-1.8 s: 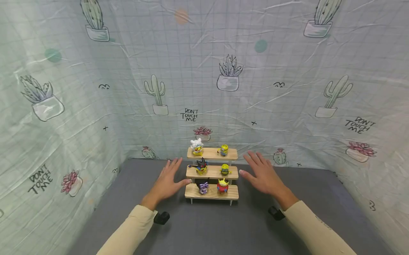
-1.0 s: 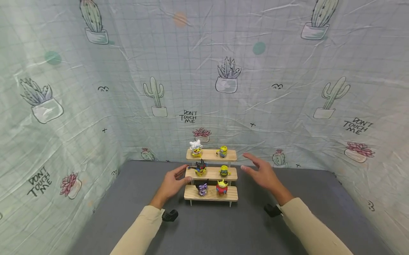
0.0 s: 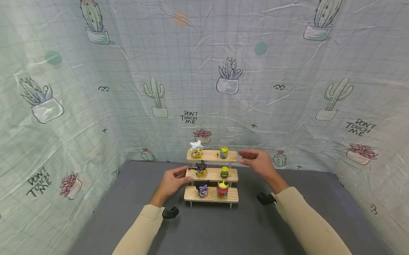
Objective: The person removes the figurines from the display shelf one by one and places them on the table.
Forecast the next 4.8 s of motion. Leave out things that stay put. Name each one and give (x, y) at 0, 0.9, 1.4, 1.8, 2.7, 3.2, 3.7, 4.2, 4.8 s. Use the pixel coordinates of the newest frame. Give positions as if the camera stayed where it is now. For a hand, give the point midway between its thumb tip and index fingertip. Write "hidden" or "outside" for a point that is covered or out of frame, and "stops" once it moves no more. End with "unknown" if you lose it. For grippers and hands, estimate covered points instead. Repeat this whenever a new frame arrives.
yellow and blue minion figurine: (224, 152) (224, 152) (224, 152) (224, 152) (224, 153) (226, 152) (229, 151) (235, 152) (247, 154)
right hand: (238, 157) (226, 150) (222, 148) (219, 150) (219, 150) (223, 149) (225, 149) (231, 149) (244, 152)

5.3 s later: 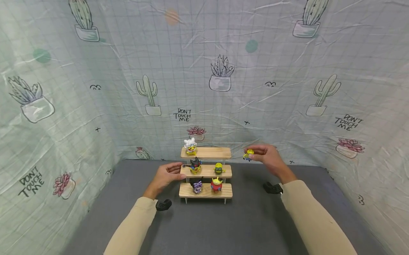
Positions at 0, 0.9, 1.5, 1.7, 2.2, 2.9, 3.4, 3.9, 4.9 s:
yellow and blue minion figurine: (249, 154) (257, 160) (261, 162) (262, 162) (265, 163) (271, 164) (275, 165) (277, 166) (279, 170)
right hand: (246, 153) (254, 159) (258, 160) (259, 161) (262, 161) (267, 162) (271, 164) (274, 165) (276, 168)

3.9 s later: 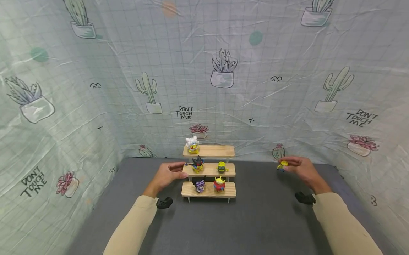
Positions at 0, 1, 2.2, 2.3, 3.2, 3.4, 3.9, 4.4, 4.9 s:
yellow and blue minion figurine: (283, 165) (285, 168) (286, 171) stops
right hand: (280, 163) (282, 167) (282, 169) stops

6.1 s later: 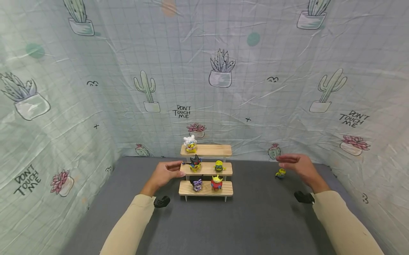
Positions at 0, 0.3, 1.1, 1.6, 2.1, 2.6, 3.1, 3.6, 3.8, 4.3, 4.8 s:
right hand: (278, 160) (276, 159) (266, 155) (259, 153) (253, 151) (249, 148) (243, 147) (236, 145) (233, 144) (227, 143) (221, 140)

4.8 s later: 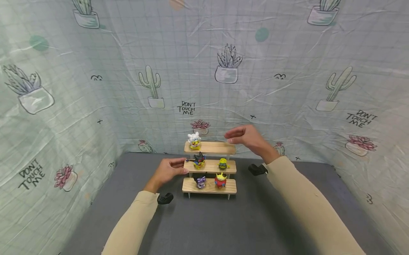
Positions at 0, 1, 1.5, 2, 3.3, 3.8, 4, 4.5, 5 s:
yellow figurine with white hat: (194, 141) (194, 141) (194, 141) (195, 141) (204, 138) (215, 136) (220, 136) (228, 137) (234, 137)
right hand: (225, 138) (210, 134) (200, 134) (191, 136) (199, 134) (211, 131) (215, 132) (224, 132) (231, 134)

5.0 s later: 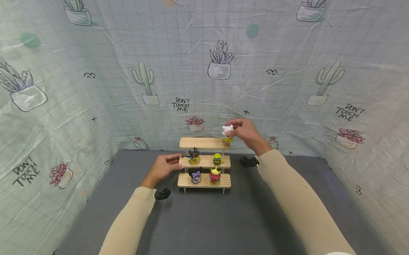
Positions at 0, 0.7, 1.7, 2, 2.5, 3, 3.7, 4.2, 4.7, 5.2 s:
yellow figurine with white hat: (228, 133) (238, 136) (247, 140) (250, 142) (253, 144) (256, 146) (258, 150) (259, 153) stops
right hand: (224, 130) (234, 132) (244, 137) (246, 138) (250, 141) (253, 144) (256, 147) (257, 150) stops

